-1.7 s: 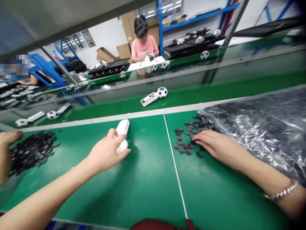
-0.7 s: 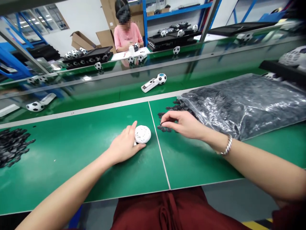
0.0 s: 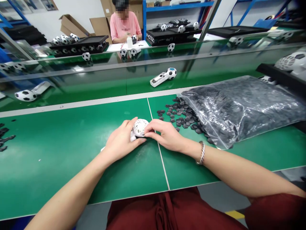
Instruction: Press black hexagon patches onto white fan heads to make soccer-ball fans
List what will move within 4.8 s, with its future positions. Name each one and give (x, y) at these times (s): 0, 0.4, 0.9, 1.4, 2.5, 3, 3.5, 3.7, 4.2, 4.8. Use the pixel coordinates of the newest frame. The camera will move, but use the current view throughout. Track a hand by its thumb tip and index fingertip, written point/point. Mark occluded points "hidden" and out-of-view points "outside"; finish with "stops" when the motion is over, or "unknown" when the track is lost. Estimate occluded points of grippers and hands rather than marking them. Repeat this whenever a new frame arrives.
white soccer-ball handheld fan: (134, 132) (135, 131) (136, 131) (137, 130) (129, 130) (127, 130) (129, 130) (129, 130) (131, 131) (135, 129)
black hexagon patch: hidden hidden hidden hidden (145, 137) (143, 138) (143, 137) (142, 138) (141, 143) (136, 146)
left hand: (145, 138)/(137, 118) (143, 138)/(137, 119) (146, 136)/(141, 121) (146, 136)/(141, 123) (146, 145)/(141, 123) (148, 141)/(141, 124) (146, 138)/(142, 124) (146, 138)/(142, 124) (145, 147)/(145, 128) (139, 148)/(146, 131)
right hand: (146, 134)/(146, 136) (150, 133)/(146, 134) (146, 135)/(148, 134) (145, 132)/(145, 121) (147, 138)/(144, 139) (144, 138)/(146, 138) (142, 138)/(143, 124) (141, 139)/(140, 126) (167, 114)/(167, 115) (155, 126)/(154, 126)

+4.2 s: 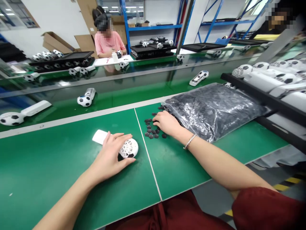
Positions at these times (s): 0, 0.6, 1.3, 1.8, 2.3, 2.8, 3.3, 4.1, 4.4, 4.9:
white soccer-ball handheld fan: (120, 144) (121, 142) (123, 139) (125, 142) (120, 139) (127, 140) (130, 137) hidden (78, 87) (90, 95)
black hexagon patch: (131, 155) (125, 159) hidden hidden hidden hidden hidden hidden hidden hidden
black hexagon patch: hidden (141, 138) (133, 152) (134, 156) (127, 153) (121, 157) hidden hidden hidden hidden
left hand: (134, 158)/(133, 139) (128, 161)/(134, 142) (136, 153)/(134, 142) (137, 160)/(136, 145) (131, 157)/(127, 139) (124, 159)/(130, 141) (131, 150)/(129, 143) (67, 112)/(76, 112) (93, 102)/(83, 97) (90, 104)/(77, 101)
right hand: (154, 122)/(155, 123) (142, 136)/(142, 136) (132, 154)/(136, 150) (157, 121)/(157, 121) (158, 118)/(155, 117) (136, 146)/(135, 148) (131, 149)/(133, 146) (136, 149)/(138, 150) (137, 151)/(138, 151) (138, 151)/(138, 151)

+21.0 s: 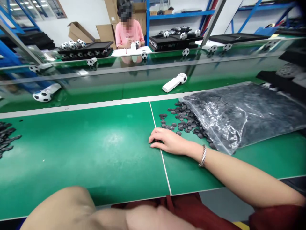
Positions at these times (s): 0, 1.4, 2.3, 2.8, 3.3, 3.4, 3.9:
right hand: (152, 147)/(150, 144) (149, 148)/(148, 142) (161, 126)/(159, 122) (160, 128)/(157, 129) (161, 124)/(157, 124) (161, 122)/(157, 122) (155, 132)/(151, 132)

